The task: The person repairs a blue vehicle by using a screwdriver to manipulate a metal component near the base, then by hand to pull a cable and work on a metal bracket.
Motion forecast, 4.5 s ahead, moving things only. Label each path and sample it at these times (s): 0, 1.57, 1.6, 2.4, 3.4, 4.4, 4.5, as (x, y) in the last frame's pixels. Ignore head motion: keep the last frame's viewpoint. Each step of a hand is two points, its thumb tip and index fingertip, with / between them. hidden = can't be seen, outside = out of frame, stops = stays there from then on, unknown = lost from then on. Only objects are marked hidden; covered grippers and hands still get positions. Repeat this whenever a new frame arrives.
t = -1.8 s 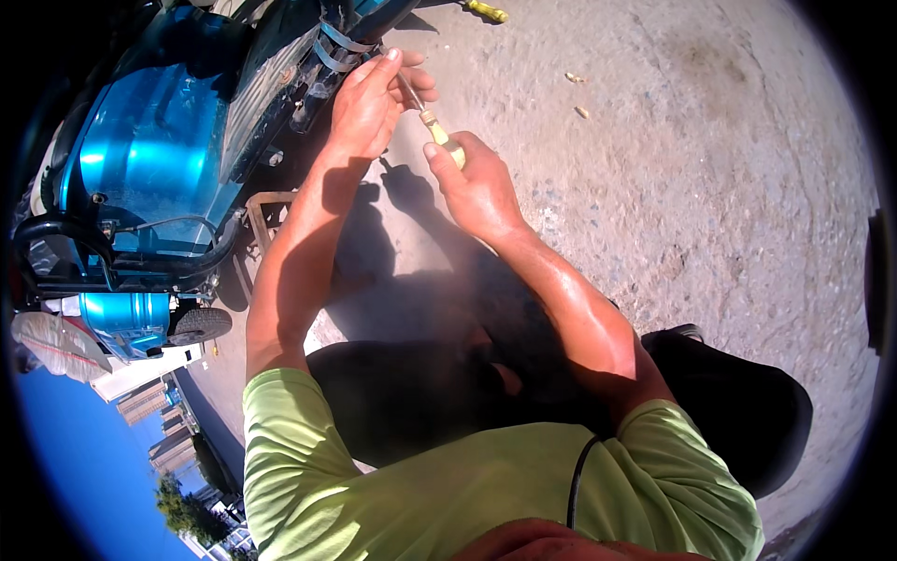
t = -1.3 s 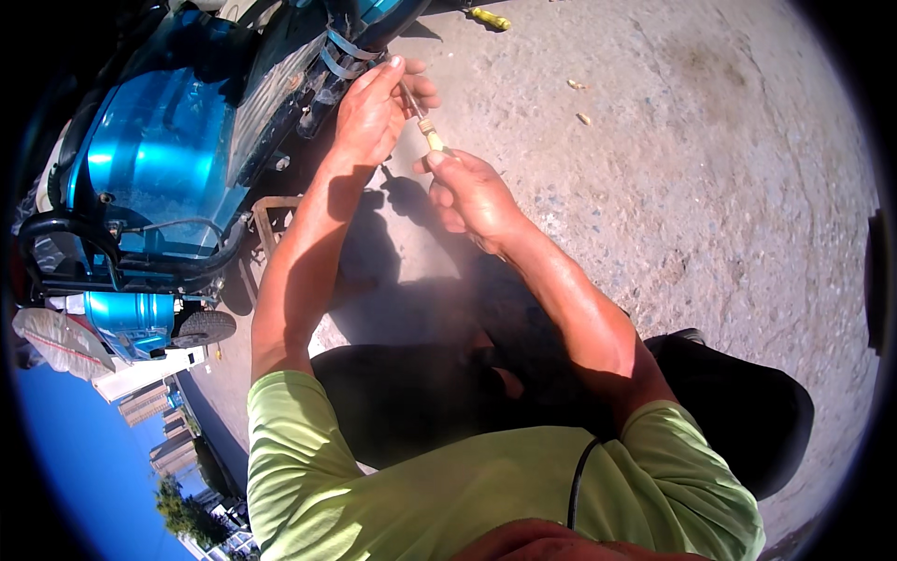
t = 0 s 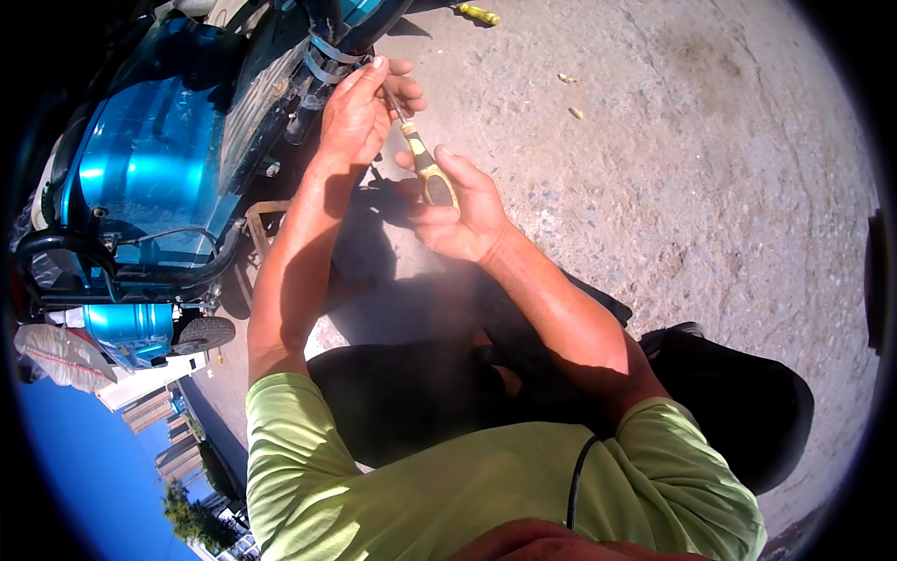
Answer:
yellow and black handled screwdriver: (411, 133) (424, 123) (422, 119) (417, 132) stops
right hand: (438, 144)/(409, 160) (425, 147)/(444, 160) (425, 149)/(445, 160) (430, 147)/(414, 182) (413, 153)/(411, 178) (433, 146)/(419, 174) (432, 147)/(408, 171)

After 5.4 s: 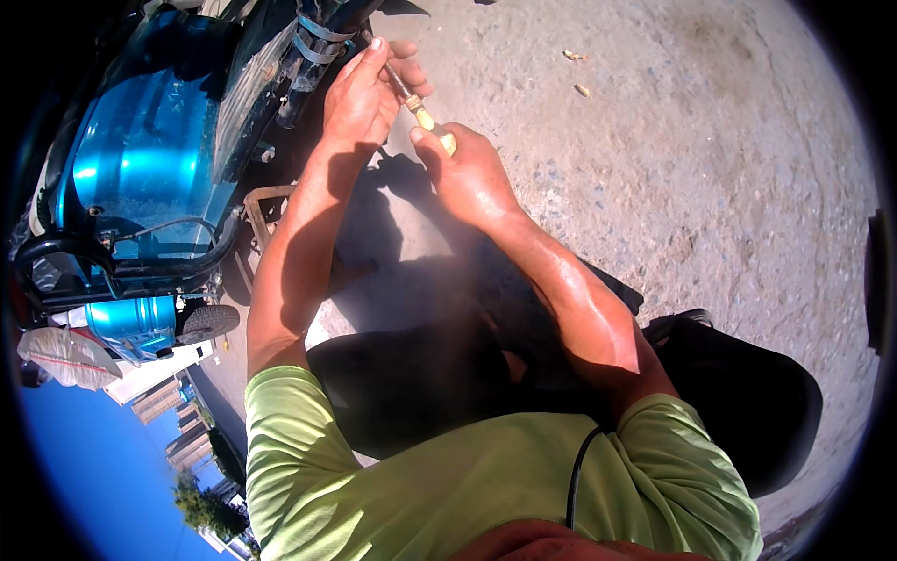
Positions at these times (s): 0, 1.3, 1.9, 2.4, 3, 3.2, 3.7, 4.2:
yellow and black handled screwdriver: (418, 108) (412, 109) (426, 103) (416, 109) (434, 99) (418, 109) stops
right hand: (416, 133)/(429, 154) (442, 112)/(414, 146) (428, 119)/(437, 147) (443, 117)/(405, 148) (443, 117)/(450, 137) (443, 123)/(413, 148) (445, 122)/(414, 146) (422, 135)/(433, 150)

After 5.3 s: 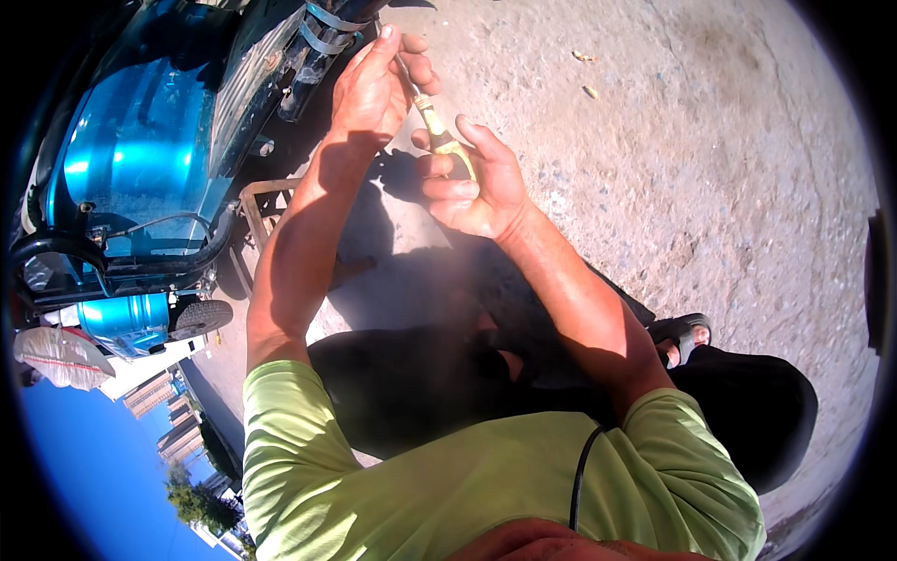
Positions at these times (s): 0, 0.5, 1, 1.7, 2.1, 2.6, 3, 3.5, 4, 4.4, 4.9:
left hand: (384, 30)/(418, 46) (388, 32)/(423, 45) (379, 34)/(411, 51) (388, 31)/(415, 50) (386, 31)/(416, 49) (396, 45)/(419, 64) (388, 39)/(417, 52) (393, 40)/(426, 56) (389, 33)/(426, 47) stops
right hand: (463, 116)/(420, 138) (436, 128)/(451, 140) (438, 121)/(401, 161) (443, 122)/(408, 157) (433, 121)/(403, 162) (435, 126)/(408, 154) (440, 116)/(426, 152) (435, 124)/(427, 170) (464, 118)/(432, 155) (449, 117)/(433, 157) (461, 120)/(437, 155)

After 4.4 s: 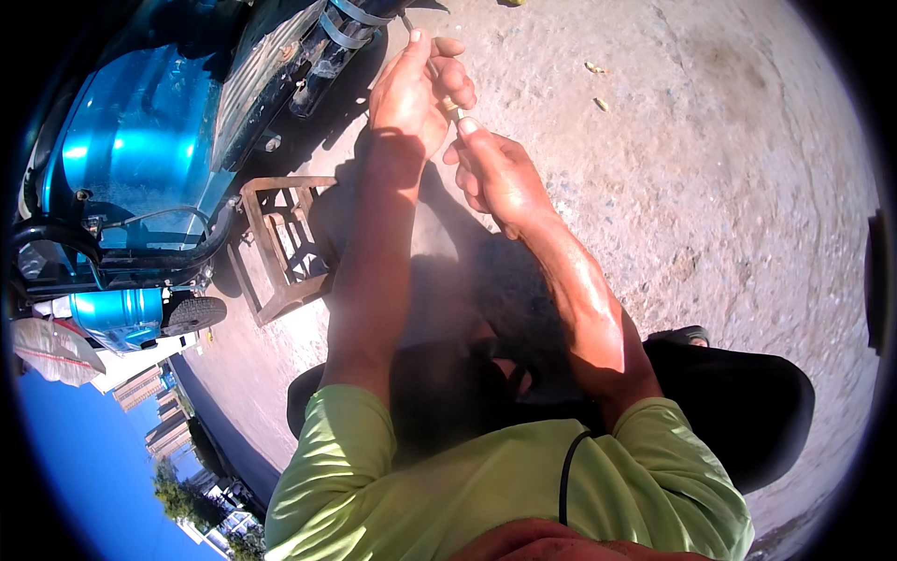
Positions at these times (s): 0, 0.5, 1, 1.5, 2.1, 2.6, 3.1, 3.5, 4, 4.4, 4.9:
yellow and black handled screwdriver: (455, 111) (449, 118) (451, 118) (444, 119) (435, 122) (447, 120) (454, 116) (444, 122) (450, 120) (448, 118) (444, 125)
right hand: (465, 122)/(446, 162) (477, 125)/(452, 160) (451, 133)/(455, 159) (463, 131)/(434, 165) (461, 129)/(435, 166) (472, 123)/(444, 161) (458, 134)/(462, 164) (470, 127)/(442, 164) (476, 124)/(444, 156) (446, 150)/(447, 167) (468, 137)/(435, 174)

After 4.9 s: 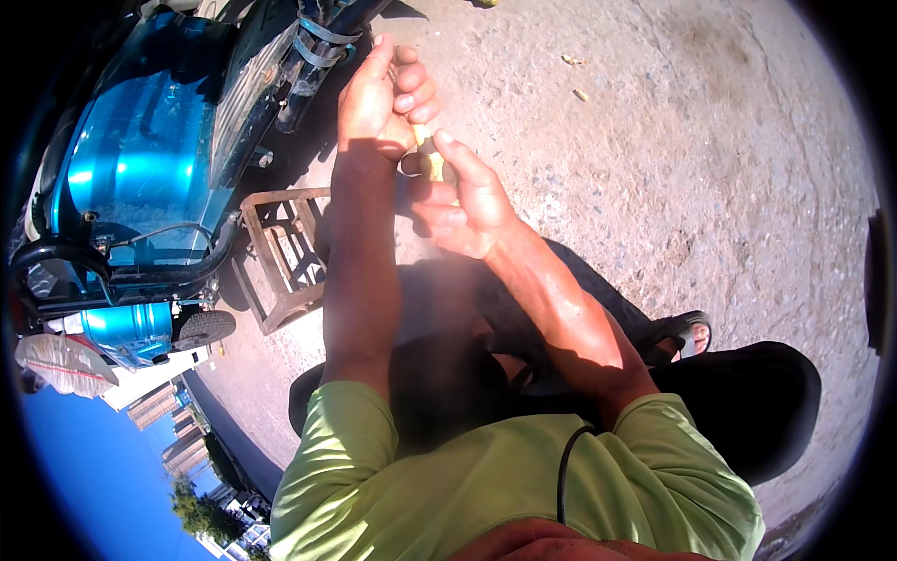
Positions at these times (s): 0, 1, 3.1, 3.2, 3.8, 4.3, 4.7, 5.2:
yellow and black handled screwdriver: (419, 128) (422, 126) (454, 101) (440, 100) (441, 107) (426, 113) (433, 114) (425, 113)
left hand: (380, 36)/(411, 55) (383, 37)/(412, 54) (397, 22)/(431, 42) (394, 23)/(429, 43) (410, 35)/(436, 54) (408, 58)/(425, 83) (410, 55)/(428, 80) (399, 50)/(419, 76)
right hand: (442, 137)/(413, 174) (432, 134)/(418, 164) (446, 125)/(443, 140) (449, 122)/(437, 139) (443, 141)/(453, 151) (452, 134)/(433, 148) (452, 144)/(439, 155) (465, 130)/(412, 156)

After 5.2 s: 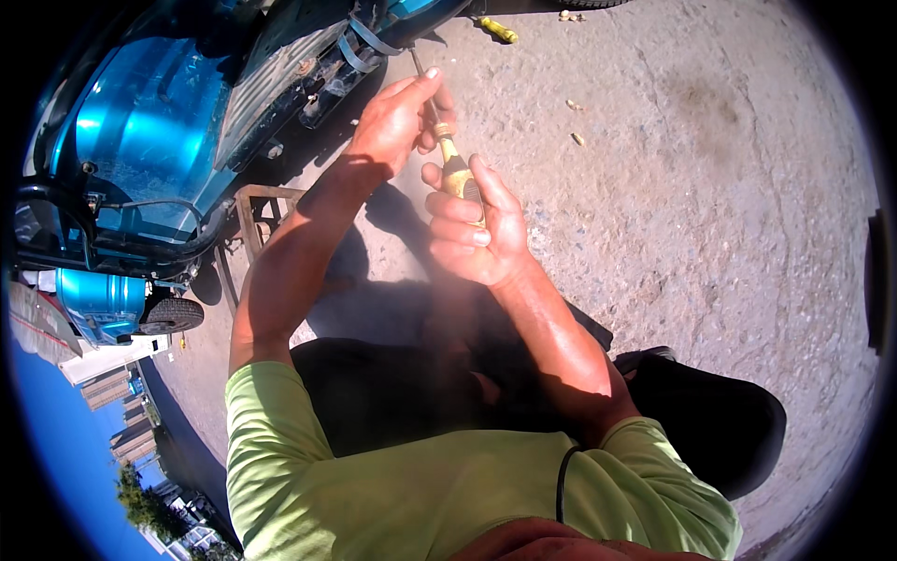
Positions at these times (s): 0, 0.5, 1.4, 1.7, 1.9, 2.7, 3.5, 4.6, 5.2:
yellow and black handled screwdriver: (444, 136) (437, 138) (435, 143) (441, 142) (435, 144) (432, 143) (438, 143) (431, 147) (428, 145)
left hand: (431, 73)/(442, 101) (423, 74)/(438, 98) (423, 74)/(438, 100) (424, 70)/(441, 96) (420, 70)/(438, 97) (418, 67)/(438, 93) (420, 68)/(438, 91) (413, 65)/(430, 89) (413, 65)/(429, 89)
right hand: (479, 158)/(429, 174) (472, 162)/(425, 176) (440, 172)/(431, 181) (447, 173)/(437, 181) (446, 170)/(428, 182) (439, 178)/(428, 189) (463, 164)/(432, 177) (456, 173)/(418, 183) (460, 172)/(410, 178)

